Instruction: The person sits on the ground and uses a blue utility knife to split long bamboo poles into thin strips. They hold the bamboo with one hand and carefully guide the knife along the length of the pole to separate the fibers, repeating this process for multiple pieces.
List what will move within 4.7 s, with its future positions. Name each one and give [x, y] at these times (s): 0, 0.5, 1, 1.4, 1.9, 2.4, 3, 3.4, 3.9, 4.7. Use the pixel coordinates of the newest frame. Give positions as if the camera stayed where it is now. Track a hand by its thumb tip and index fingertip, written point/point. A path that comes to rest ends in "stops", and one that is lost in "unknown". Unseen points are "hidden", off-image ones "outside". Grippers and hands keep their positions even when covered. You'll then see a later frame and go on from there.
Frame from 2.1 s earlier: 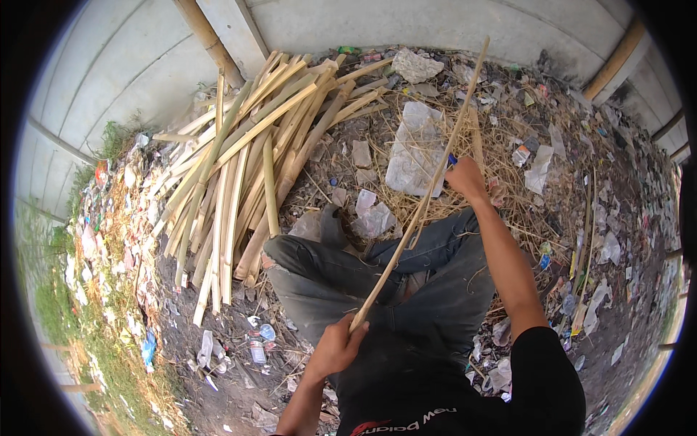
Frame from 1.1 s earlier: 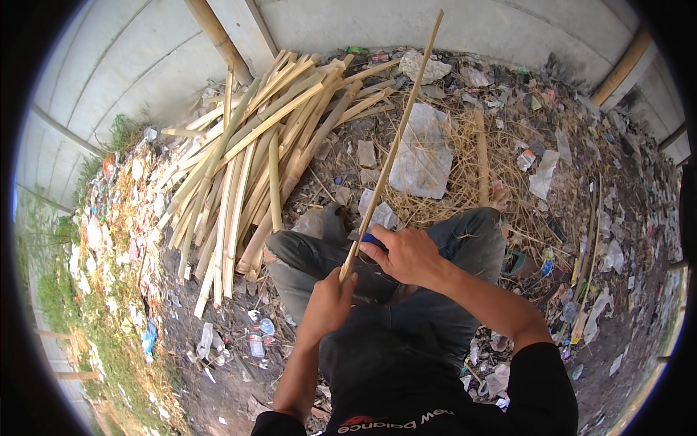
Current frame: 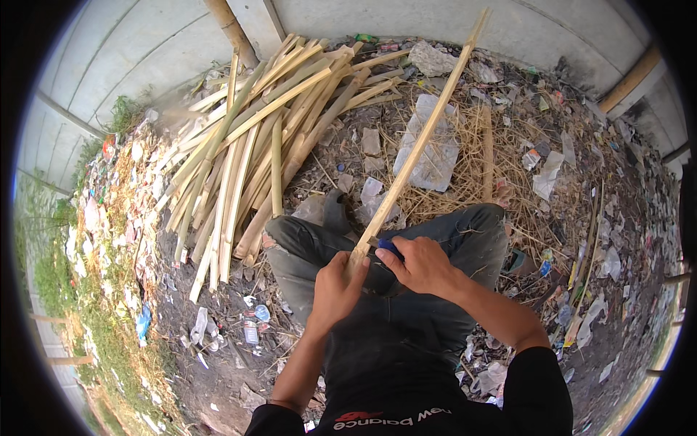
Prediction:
long pale bamboo strip: [418, 147] [416, 163] [431, 202] [432, 163] [393, 141] [387, 140] [385, 134] [379, 137] [386, 164] [378, 144]
blue utility knife: [388, 246] [398, 221] [503, 146] [476, 151] [372, 245] [379, 213] [368, 236] [366, 225] [367, 223] [369, 219]
left hand: [364, 262]/[354, 265] [360, 272]/[347, 269] [338, 311]/[325, 312] [349, 292]/[344, 300] [360, 265]/[360, 273] [352, 268]/[348, 271] [357, 261]/[356, 269] [351, 264]/[349, 271] [343, 290]/[338, 296] [343, 271]/[338, 272]
right hand: [379, 252]/[401, 255] [388, 230]/[407, 236] [500, 139]/[500, 163] [462, 144]/[452, 150] [354, 255]/[367, 246] [363, 230]/[385, 232] [356, 246]/[378, 246] [353, 238]/[377, 235] [430, 140]/[443, 164] [358, 233]/[380, 232]

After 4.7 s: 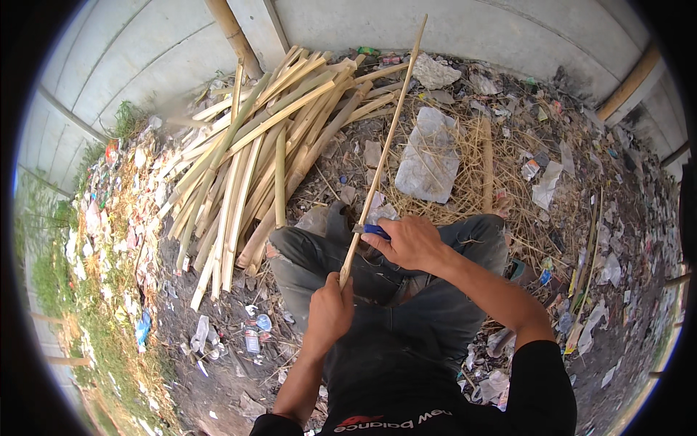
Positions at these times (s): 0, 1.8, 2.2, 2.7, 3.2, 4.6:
long pale bamboo strip: [384, 156] [352, 166] [379, 184] [384, 220] [377, 189] [379, 157]
blue utility knife: [375, 230] [379, 196] [415, 146] [515, 115] [495, 131] [369, 239]
left hand: [348, 280]/[344, 281] [315, 306]/[309, 311] [308, 314]/[298, 313] [284, 343]/[278, 340] [293, 328]/[286, 329] [344, 258]/[341, 237]
right hand: [364, 243]/[386, 243] [373, 203]/[391, 201] [408, 153]/[421, 164] [508, 111]/[508, 131] [479, 128]/[477, 133] [361, 250]/[380, 242]

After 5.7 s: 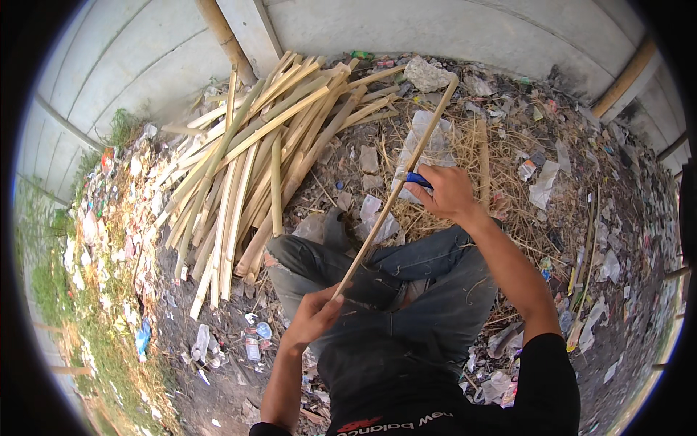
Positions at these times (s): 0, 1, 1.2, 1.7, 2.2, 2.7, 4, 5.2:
long pale bamboo strip: [390, 204] [394, 207] [386, 194] [388, 203] [388, 219] [386, 233] [385, 206] [380, 235]
blue utility knife: [417, 180] [448, 160] [379, 245] [369, 260] [413, 197] [415, 209] [422, 191] [473, 142]
left hand: [343, 296]/[351, 284] [345, 296]/[354, 290] [347, 283]/[355, 279] [348, 290]/[352, 283] [345, 300]/[350, 294] [340, 306]/[352, 306] [342, 290]/[342, 280] [326, 327]/[325, 316]
right hand: [406, 190]/[421, 183] [437, 162]/[439, 174] [376, 246]/[391, 247] [375, 243]/[389, 244] [406, 203]/[422, 204] [409, 217]/[420, 207] [416, 196]/[427, 204] [468, 140]/[469, 156]

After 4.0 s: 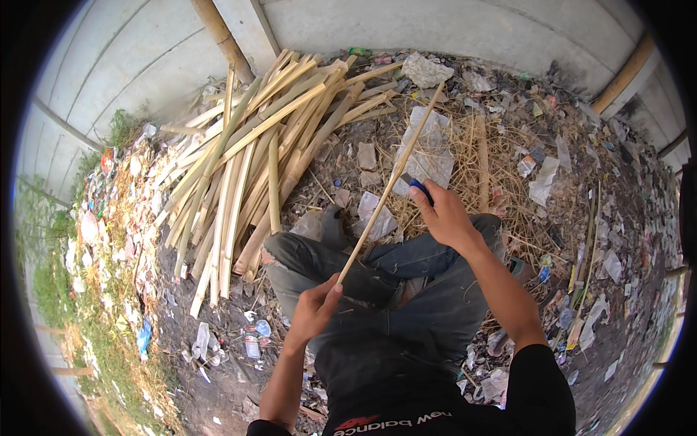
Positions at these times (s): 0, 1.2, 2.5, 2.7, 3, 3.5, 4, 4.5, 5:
long pale bamboo strip: [381, 203] [377, 232] [385, 205] [378, 198] [379, 202] [383, 215] [393, 215] [392, 208] [372, 249]
blue utility knife: [418, 187] [471, 138] [411, 185] [376, 245] [409, 176] [428, 201] [442, 173] [432, 193] [420, 207]
left hand: [338, 287]/[339, 278] [323, 324]/[323, 314] [345, 289]/[348, 290] [341, 287]/[344, 285] [337, 291]/[344, 292] [333, 294]/[341, 307] [334, 297]/[342, 311] [326, 297]/[337, 304] [316, 306]/[321, 312]
right hand: [412, 192]/[424, 201] [465, 136]/[466, 152] [399, 186]/[409, 193] [375, 234]/[385, 227] [400, 181]/[414, 183] [405, 203]/[412, 189] [413, 182]/[418, 182] [410, 194]/[409, 180] [423, 210]/[421, 198]

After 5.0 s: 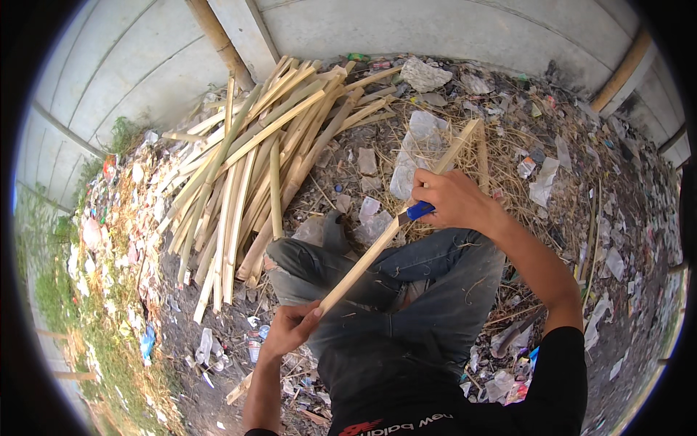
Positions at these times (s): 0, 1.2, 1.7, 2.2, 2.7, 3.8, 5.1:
long pale bamboo strip: [372, 253] [354, 205] [351, 215] [361, 240] [356, 257] [201, 170] [365, 238]
blue utility knife: [419, 210] [384, 217] [353, 262] [407, 186] [457, 157] [421, 202] [422, 198]
left hand: [318, 310]/[323, 317] [327, 268]/[316, 260] [333, 269]/[325, 255] [338, 294]/[331, 280] [324, 310]/[321, 296] [223, 281]/[208, 278] [342, 284]/[326, 262]
right hand: [422, 213]/[420, 202] [358, 222]/[366, 211] [346, 270]/[362, 261] [397, 188]/[410, 194] [444, 156]/[445, 164] [400, 197]/[398, 208] [400, 191]/[398, 202]

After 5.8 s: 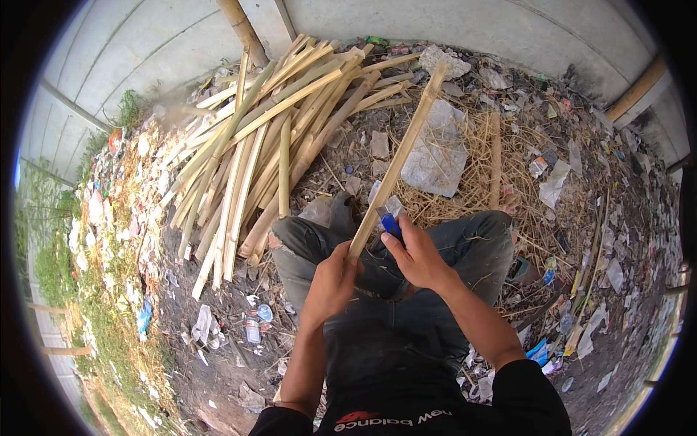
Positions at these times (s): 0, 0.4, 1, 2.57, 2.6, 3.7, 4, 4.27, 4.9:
long pale bamboo strip: [366, 229] [369, 233] [365, 245] [353, 234] [353, 234] [358, 272] [355, 238] [355, 240] [362, 270]
blue utility knife: [392, 227] [367, 252] [371, 255] [390, 226] [390, 227] [415, 209] [374, 255] [373, 259] [433, 183]
left hand: [356, 256]/[360, 252] [357, 257]/[360, 254] [354, 266]/[357, 271] [346, 252]/[347, 263] [346, 252]/[348, 264] [348, 282]/[348, 291] [351, 257]/[352, 266] [350, 256]/[351, 265] [351, 289]/[351, 291]
right hand: [383, 236]/[395, 231] [359, 260]/[375, 257] [368, 257]/[387, 262] [398, 249]/[389, 224] [397, 249]/[388, 227] [410, 214]/[424, 226] [373, 262]/[394, 264] [370, 268]/[392, 268] [429, 186]/[442, 205]

